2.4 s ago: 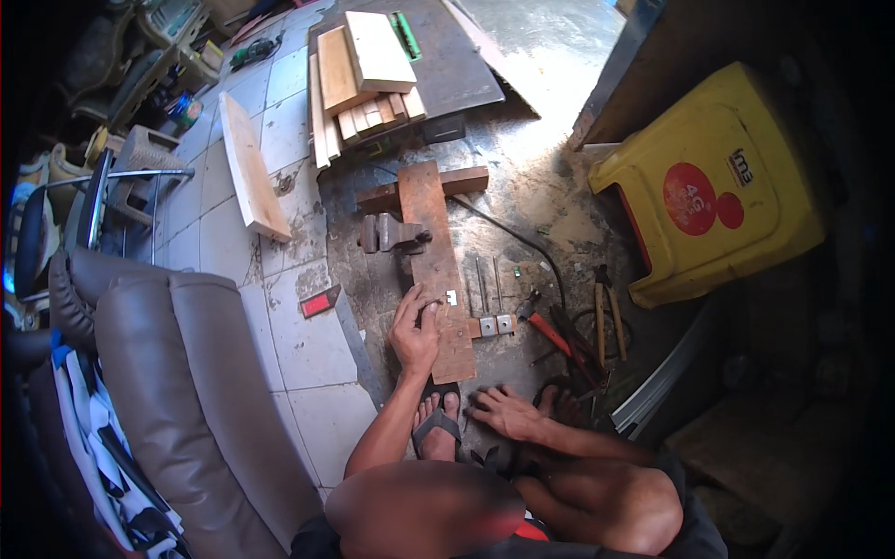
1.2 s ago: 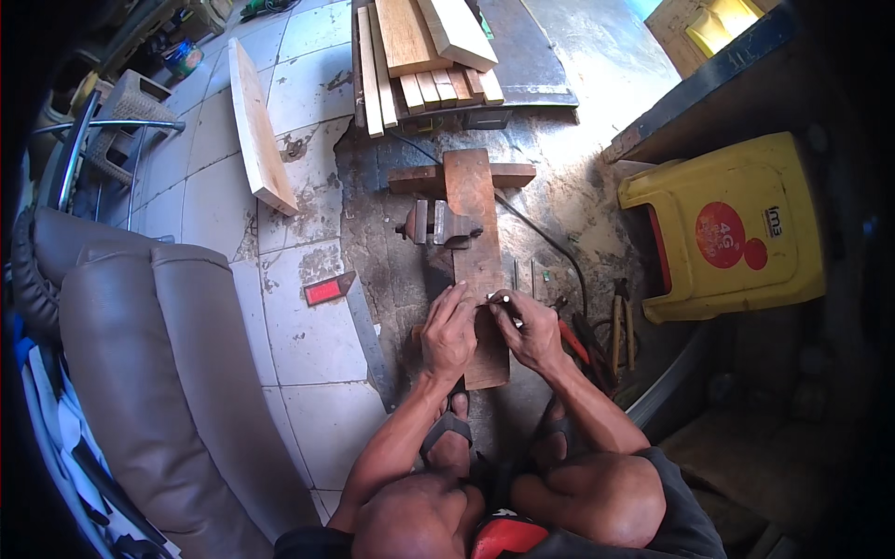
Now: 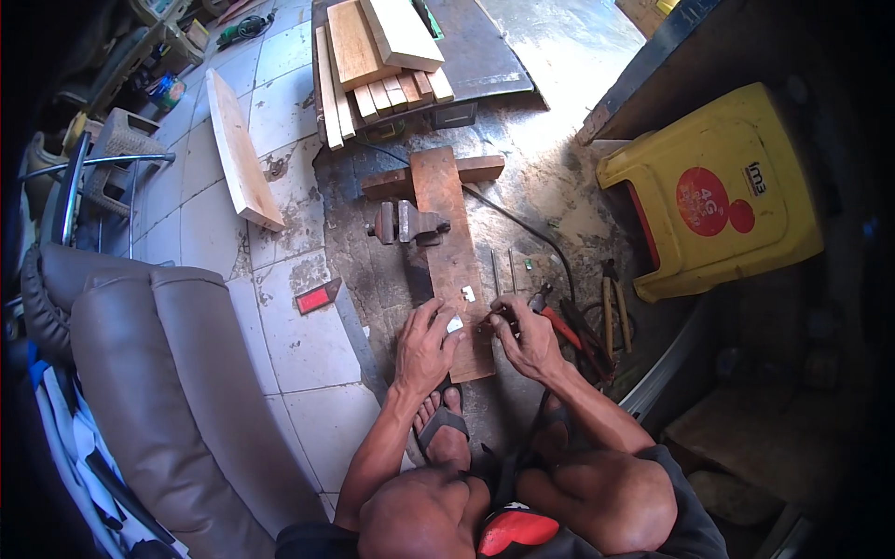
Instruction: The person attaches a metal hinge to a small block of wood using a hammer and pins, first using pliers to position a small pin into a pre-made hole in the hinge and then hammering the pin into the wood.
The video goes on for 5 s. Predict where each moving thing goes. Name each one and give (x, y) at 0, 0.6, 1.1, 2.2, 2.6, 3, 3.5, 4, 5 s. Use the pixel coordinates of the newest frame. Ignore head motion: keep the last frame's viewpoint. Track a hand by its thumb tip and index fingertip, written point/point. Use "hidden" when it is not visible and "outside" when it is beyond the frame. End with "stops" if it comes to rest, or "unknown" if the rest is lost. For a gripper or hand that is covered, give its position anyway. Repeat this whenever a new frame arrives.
small metal hinge: (454, 324) (443, 323) (442, 323) (453, 328) (443, 302) (454, 311) (461, 311) (453, 311) (469, 317)
thin metal pin: (485, 320) (469, 316) (466, 318) (467, 336) (456, 301) (462, 307) hidden hidden (482, 318)
red-handled pliers: (587, 340) (587, 340) (587, 340) (587, 340) (583, 334) (580, 329) (503, 328) (495, 327) (563, 300)
left hand: (460, 336)/(451, 308) (449, 324)/(443, 316) (450, 328)/(443, 317) (451, 330)/(455, 320) (446, 308)/(443, 297) (452, 313)/(455, 301) (459, 317)/(461, 305) (452, 316)/(453, 305) (474, 317)/(482, 311)
right hand: (496, 319)/(498, 303) (497, 304)/(487, 303) (491, 314)/(484, 312) (473, 335)/(463, 350) (543, 314)/(551, 288) (576, 354)/(590, 325) (515, 370)/(521, 318) (506, 365)/(511, 312) (512, 332)/(489, 307)

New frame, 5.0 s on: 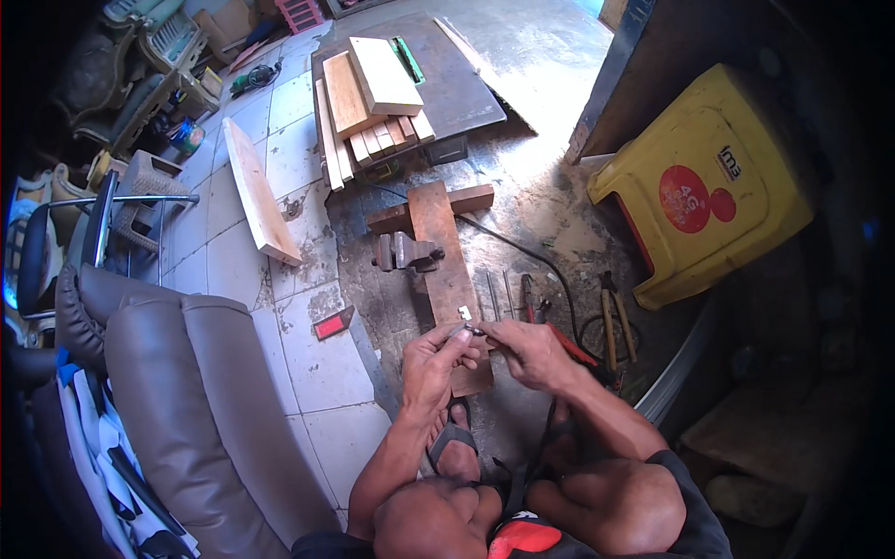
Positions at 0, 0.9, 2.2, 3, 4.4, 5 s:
small metal hinge: (463, 333) (459, 321) (433, 323) hidden hidden (450, 331)
thin metal pin: (475, 333) (475, 320) (447, 326) hidden hidden hidden
claw hammer with orange handle: (571, 345) (571, 345) (571, 345) (551, 322) (567, 335) (484, 345)
left hand: (467, 332)/(476, 327) (460, 323)/(470, 318) (429, 324)/(438, 317) (449, 335)/(449, 324) (445, 340)/(450, 326) (442, 340)/(448, 326)
right hand: (506, 345)/(481, 322) (504, 345)/(488, 316) (459, 338)/(452, 329) (546, 326)/(551, 316) (585, 350)/(593, 336) (524, 376)/(515, 349)

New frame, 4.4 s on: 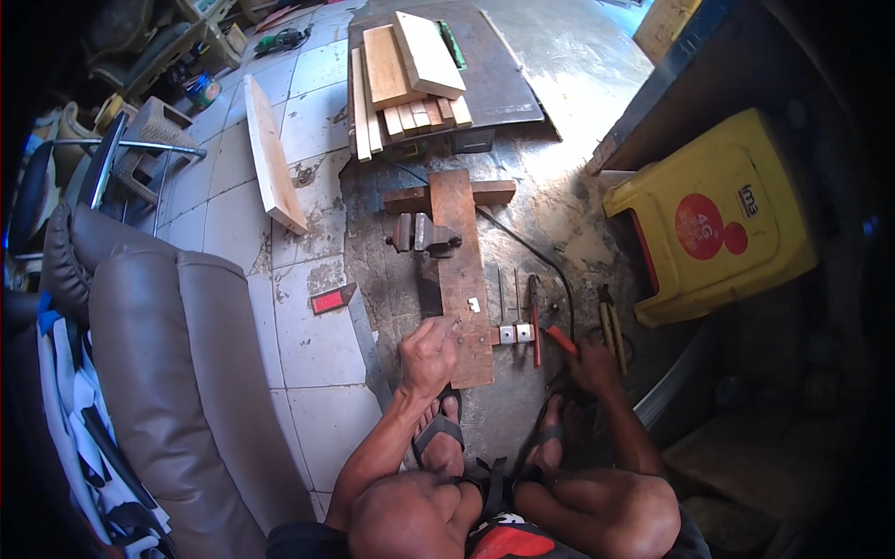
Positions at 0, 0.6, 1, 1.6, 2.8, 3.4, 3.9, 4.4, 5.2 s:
small metal hinge: hidden (452, 322) (453, 321) (452, 320) (450, 320) (456, 308) (449, 290) (458, 299) (457, 311)
red-handled pliers: (534, 314) (534, 314) (534, 314) (534, 314) (534, 314) (527, 307) (562, 318) (509, 327) (495, 336)
claw hammer with orange handle: (562, 340) (499, 338) (492, 333) (486, 338) (507, 338) (525, 360) (542, 381) (542, 381) hidden
left hand: (445, 331)/(452, 317) (443, 330)/(450, 317) (444, 329)/(452, 315) (444, 330)/(452, 315) (443, 324)/(447, 310) (458, 312)/(462, 304) (452, 301)/(456, 299) (451, 305)/(458, 308) (454, 314)/(459, 322)
right hand: (576, 357)/(585, 343) (524, 374)/(517, 347) (522, 367)/(519, 336) (517, 371)/(515, 341) (534, 362)/(532, 345) (527, 350)/(539, 320) (560, 356)/(567, 342) (536, 362)/(523, 341) (519, 363)/(516, 348)

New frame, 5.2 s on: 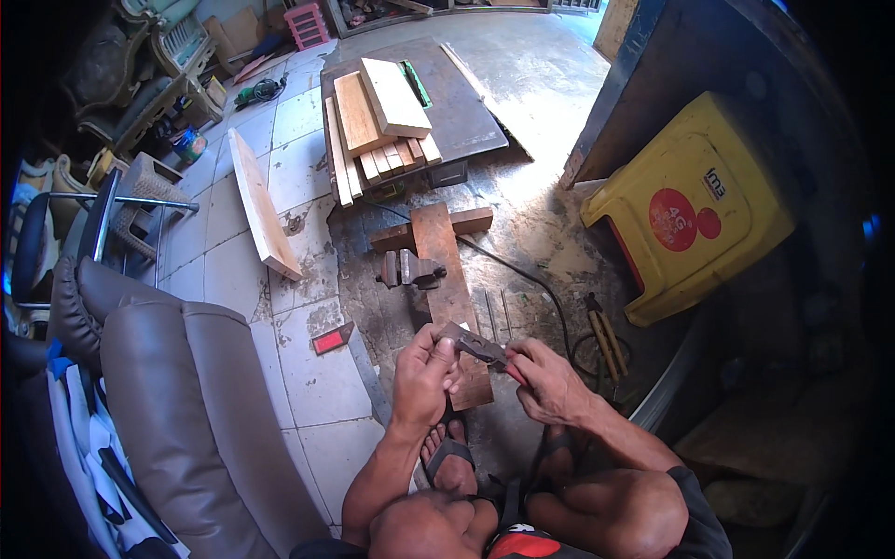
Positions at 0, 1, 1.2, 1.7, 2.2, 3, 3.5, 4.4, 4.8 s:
claw hammer with orange handle: hidden (549, 385) (537, 390) (526, 385) (478, 353) (476, 347) (489, 338) (451, 344) (455, 342)
left hand: (446, 337)/(452, 344) (446, 352)/(445, 350) (444, 359)/(443, 353) (444, 354)/(445, 347) (442, 356)/(443, 347) (445, 354)/(446, 344) (437, 348)/(436, 356) stops
right hand: (515, 378)/(510, 363) (560, 397)/(565, 386) (557, 394)/(561, 387) (545, 404)/(548, 385) (519, 382)/(495, 348) (517, 379)/(498, 344) (516, 372)/(508, 336) (496, 377)/(485, 340) (493, 371)/(487, 337)

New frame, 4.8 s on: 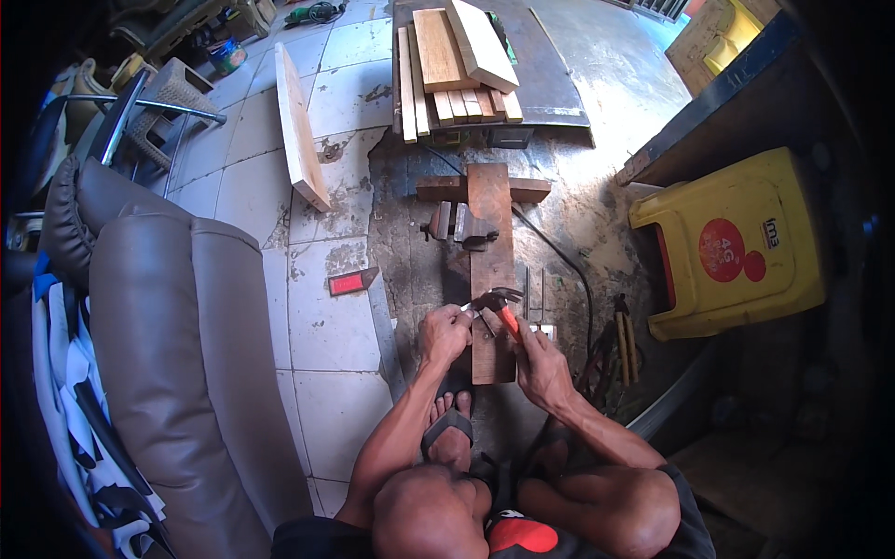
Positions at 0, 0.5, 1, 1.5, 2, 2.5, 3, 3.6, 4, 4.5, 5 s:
claw hammer with orange handle: (506, 317) (513, 318) (508, 316) (508, 332) (507, 335) (506, 332) (504, 329) (502, 337) (508, 323) (498, 328) (573, 365)
right hand: (520, 351)/(524, 314) (518, 352)/(521, 316) (518, 351)/(523, 315) (530, 365)/(524, 327) (532, 369)/(520, 332) (529, 365)/(521, 327) (530, 366)/(519, 328) (526, 368)/(514, 330) (526, 362)/(520, 320) (524, 361)/(518, 320) (572, 384)/(578, 364)

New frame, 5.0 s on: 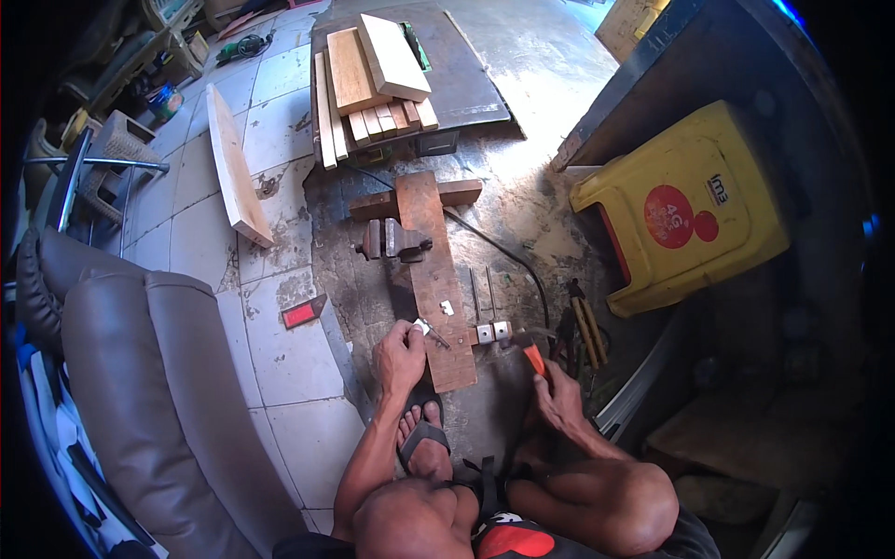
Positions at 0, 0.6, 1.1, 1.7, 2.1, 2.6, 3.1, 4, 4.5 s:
small metal hinge: (421, 327) (425, 334) (432, 322) (449, 332) stops
thin metal pin: (438, 338) (444, 344) (442, 319) (462, 325) stops
claw hammer with orange handle: (534, 359) (571, 386) stops
pincers with yellow handles: (586, 324) (588, 320) (561, 327) (502, 357) (498, 356) stops
left hand: (417, 326)/(417, 333) (413, 333)/(409, 327) (437, 330)/(435, 319) (450, 337)/(447, 321) stops
right hand: (537, 378)/(540, 357) (579, 330)/(592, 299) (562, 358)/(557, 317) (515, 385)/(502, 330) (510, 386)/(501, 329) (508, 386)/(497, 328) stops

